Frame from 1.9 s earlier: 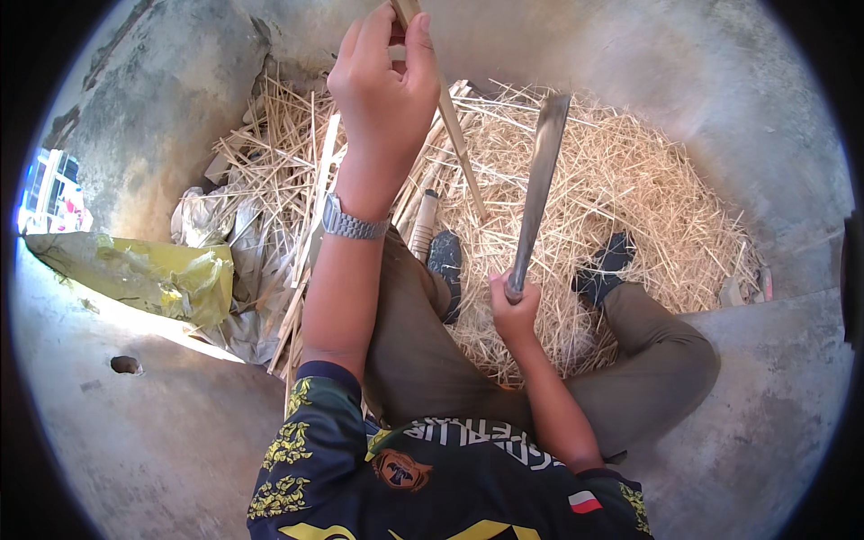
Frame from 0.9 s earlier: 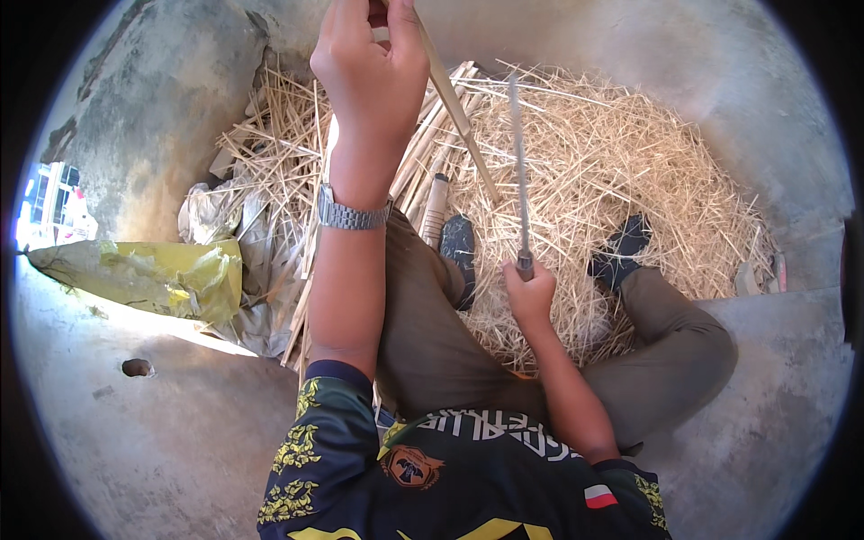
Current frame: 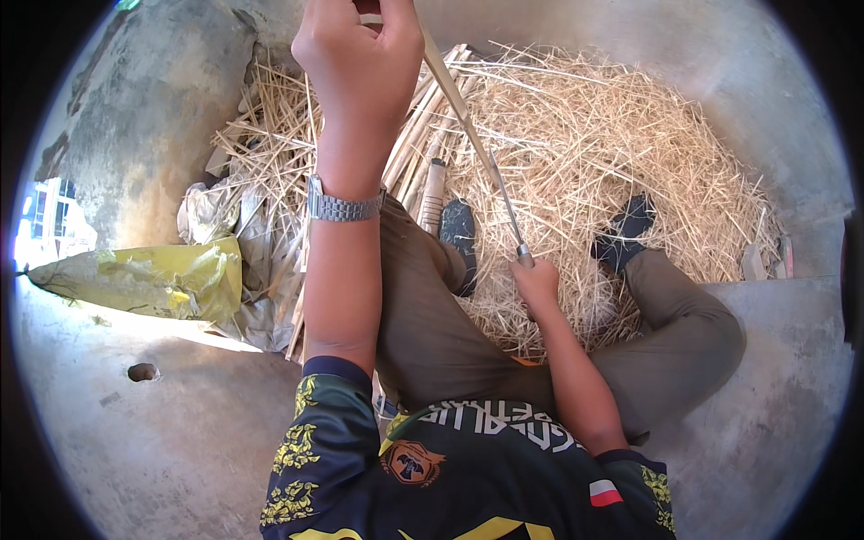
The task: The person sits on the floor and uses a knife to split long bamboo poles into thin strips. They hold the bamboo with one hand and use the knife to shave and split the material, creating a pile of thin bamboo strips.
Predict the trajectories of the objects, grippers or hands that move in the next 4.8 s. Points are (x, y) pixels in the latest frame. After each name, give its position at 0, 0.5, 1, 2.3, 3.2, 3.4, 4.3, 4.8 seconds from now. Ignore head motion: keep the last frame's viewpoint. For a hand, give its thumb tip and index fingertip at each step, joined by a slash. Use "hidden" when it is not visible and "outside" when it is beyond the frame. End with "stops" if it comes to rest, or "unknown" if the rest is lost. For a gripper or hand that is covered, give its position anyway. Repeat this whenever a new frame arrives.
long flat bamboo strip: (451, 89) (445, 92) (448, 105) (267, 146) (270, 216) (271, 214) (247, 264) (251, 216)
long-bladed knife: (512, 219) (515, 232) (531, 199) (439, 197) (533, 214) (510, 169) (542, 219) (545, 215)
right hand: (513, 265)/(521, 277) (512, 269)/(520, 278) (516, 249)/(517, 263) (484, 260)/(498, 253) (523, 236)/(522, 246) (522, 243)/(524, 252) (522, 241)/(526, 253) (519, 251)/(524, 260)

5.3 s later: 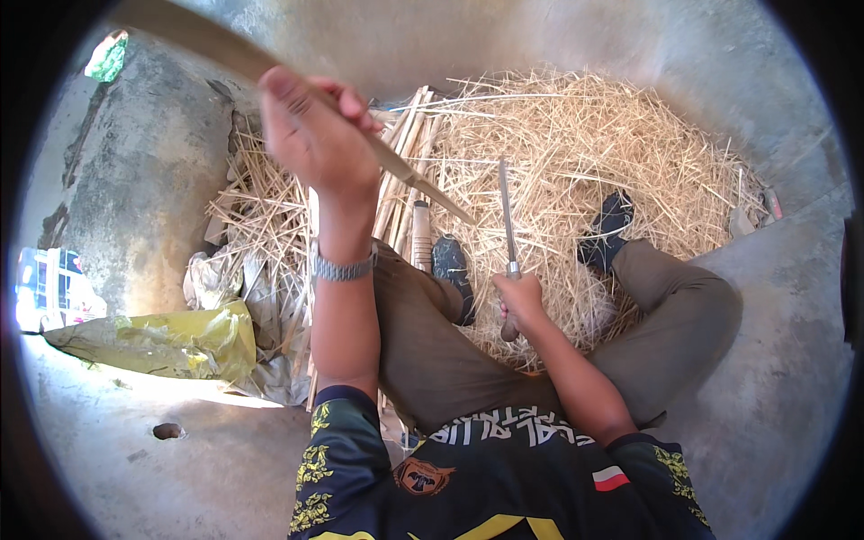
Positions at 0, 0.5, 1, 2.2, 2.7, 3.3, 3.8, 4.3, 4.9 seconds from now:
long flat bamboo strip: (387, 157) (365, 156) (368, 153) (388, 145) (383, 138) (391, 128) (390, 129) (389, 125) (385, 121)
long-bladed knife: (509, 236) (456, 239) (456, 221) (470, 221) (472, 225) (470, 225) (479, 222) (479, 221) (502, 201)
left hand: (253, 92)/(327, 90) (235, 100)/(295, 104) (236, 124)/(300, 121) (277, 109)/(340, 105) (290, 94)/(333, 94) (345, 70)/(354, 82) (343, 72)/(351, 82) (347, 73)/(340, 81) (330, 75)/(332, 77)
right hand: (493, 279)/(503, 287) (466, 304)/(478, 312) (475, 284)/(484, 298) (483, 290)/(492, 303) (486, 289)/(495, 303) (483, 290)/(492, 305) (497, 287)/(505, 298) (494, 285)/(503, 299) (488, 281)/(496, 298)

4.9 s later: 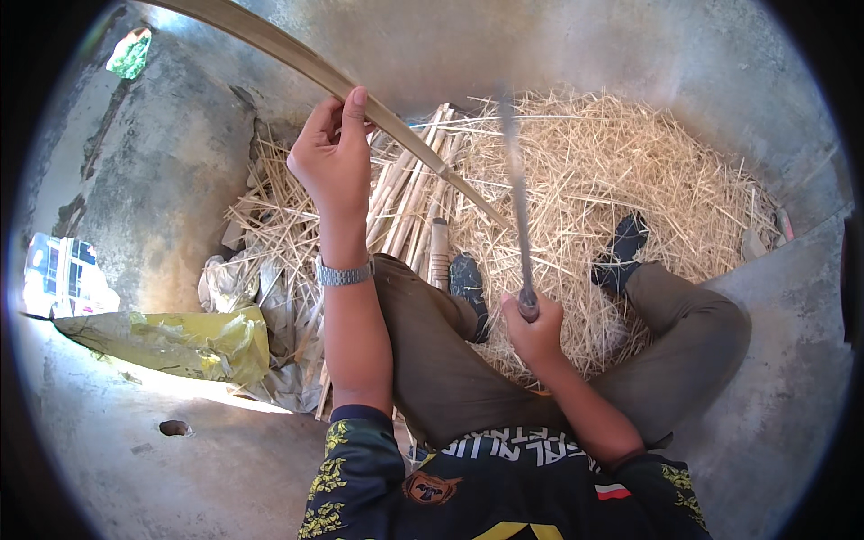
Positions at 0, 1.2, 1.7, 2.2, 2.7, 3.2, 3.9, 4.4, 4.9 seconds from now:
long flat bamboo strip: (412, 142) (418, 140) (425, 132) (438, 133) (428, 131) (418, 127) (414, 141) (419, 142) (419, 136)
long-bladed knife: (521, 223) (489, 237) (490, 230) (521, 212) (536, 209) (517, 211) (511, 228) (533, 208) (564, 202)
left hand: (360, 93)/(361, 96) (374, 100)/(384, 94) (393, 95)/(399, 93) (418, 97)/(413, 107) (407, 97)/(405, 106) (402, 102)/(400, 106) (391, 115)/(399, 110) (392, 115)/(404, 111) (392, 104)/(399, 101)
right hand: (504, 301)/(512, 318) (499, 309)/(506, 323) (500, 304)/(506, 317) (521, 291)/(526, 303) (520, 294)/(525, 307) (510, 296)/(519, 305) (520, 297)/(528, 310) (528, 290)/(533, 302) (522, 287)/(532, 307)

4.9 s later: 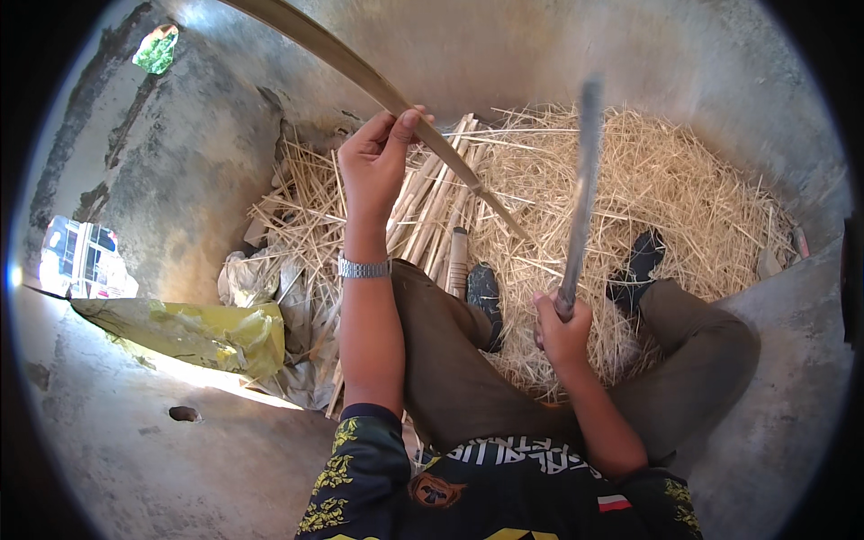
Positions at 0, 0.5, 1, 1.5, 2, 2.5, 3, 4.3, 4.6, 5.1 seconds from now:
long-bladed knife: (581, 216) (577, 231) (522, 250) (511, 248) (512, 251) (514, 245) (555, 235) (513, 253) (507, 252) (515, 249)
left hand: (414, 116)/(421, 112) (415, 106)/(419, 113) (418, 109)/(417, 108) (401, 109)/(402, 105) (405, 107)/(410, 102) (401, 114)/(402, 109) (393, 125)/(400, 118) (407, 113)/(409, 103) (414, 108)/(413, 100) (421, 112)/(420, 101)
right hand: (536, 298)/(545, 319) (528, 302)/(533, 318) (524, 306)/(528, 320) (517, 309)/(523, 323) (517, 310)/(522, 324) (518, 309)/(528, 327) (533, 302)/(537, 319) (504, 314)/(508, 327) (505, 311)/(515, 326) (517, 305)/(529, 320)

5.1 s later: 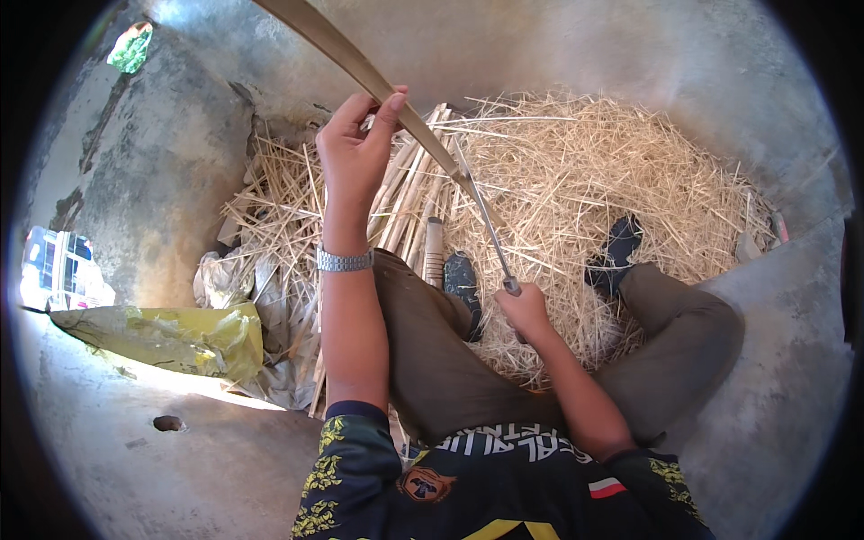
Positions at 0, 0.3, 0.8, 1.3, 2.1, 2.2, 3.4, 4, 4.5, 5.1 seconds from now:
long flat bamboo strip: (424, 134) (418, 131) (441, 140) (433, 134) (441, 139) (436, 135) (421, 136) (427, 134) (425, 135) (438, 138)
long-bladed knife: (493, 236) (493, 236) (505, 243) (504, 239) (515, 250) (513, 248) (514, 254) (505, 230) (515, 257) (513, 244)
left hand: (397, 98)/(396, 88) (393, 99)/(393, 90) (419, 97)/(415, 88) (414, 96)/(411, 90) (423, 96)/(419, 88) (417, 95)/(411, 87) (399, 94)/(394, 85) (401, 94)/(396, 85) (407, 95)/(396, 92) (420, 95)/(412, 97)
right hand: (496, 293)/(510, 307) (493, 294)/(501, 307) (509, 290)/(515, 305) (504, 291)/(517, 303) (519, 283)/(528, 294) (513, 283)/(524, 296) (512, 289)/(521, 300) (512, 279)/(520, 295) (515, 286)/(522, 295) (507, 281)/(516, 291)

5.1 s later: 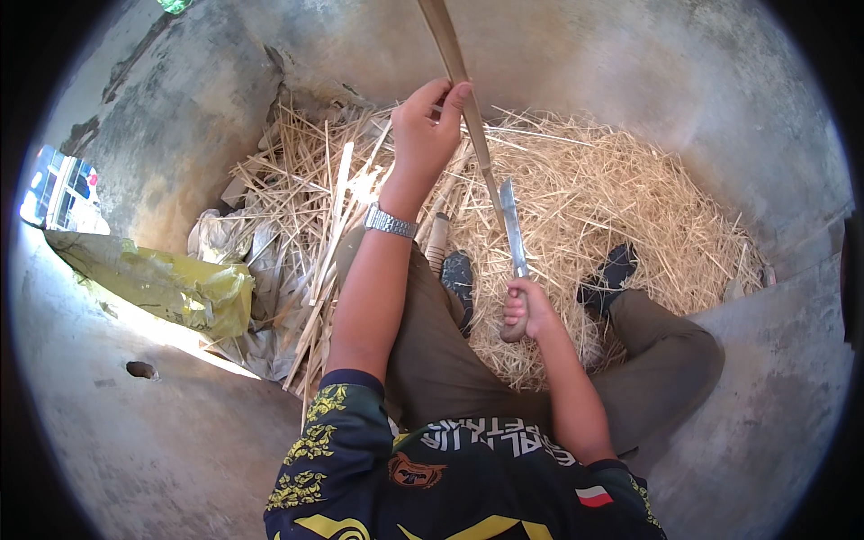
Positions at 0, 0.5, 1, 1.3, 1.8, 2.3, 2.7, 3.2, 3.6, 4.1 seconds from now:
long-bladed knife: (517, 250) (599, 250) (518, 264) (518, 269) (554, 204) (521, 271) (518, 261) (554, 215) (523, 280) (531, 265)
left hand: (470, 89)/(460, 90) (456, 89)/(444, 84) (455, 91)/(445, 87) (463, 91)/(448, 87) (462, 93)/(448, 87) (465, 94)/(456, 89) (475, 96)/(467, 91) (464, 95)/(453, 93) (465, 92)/(454, 89) (456, 88)/(446, 90)
right hand: (506, 284)/(513, 295) (531, 271)/(534, 284) (516, 298)/(523, 303) (514, 294)/(516, 304) (525, 272)/(526, 283) (517, 301)/(523, 308) (511, 293)/(512, 299) (529, 275)/(528, 282) (516, 306)/(525, 314) (538, 279)/(535, 295)

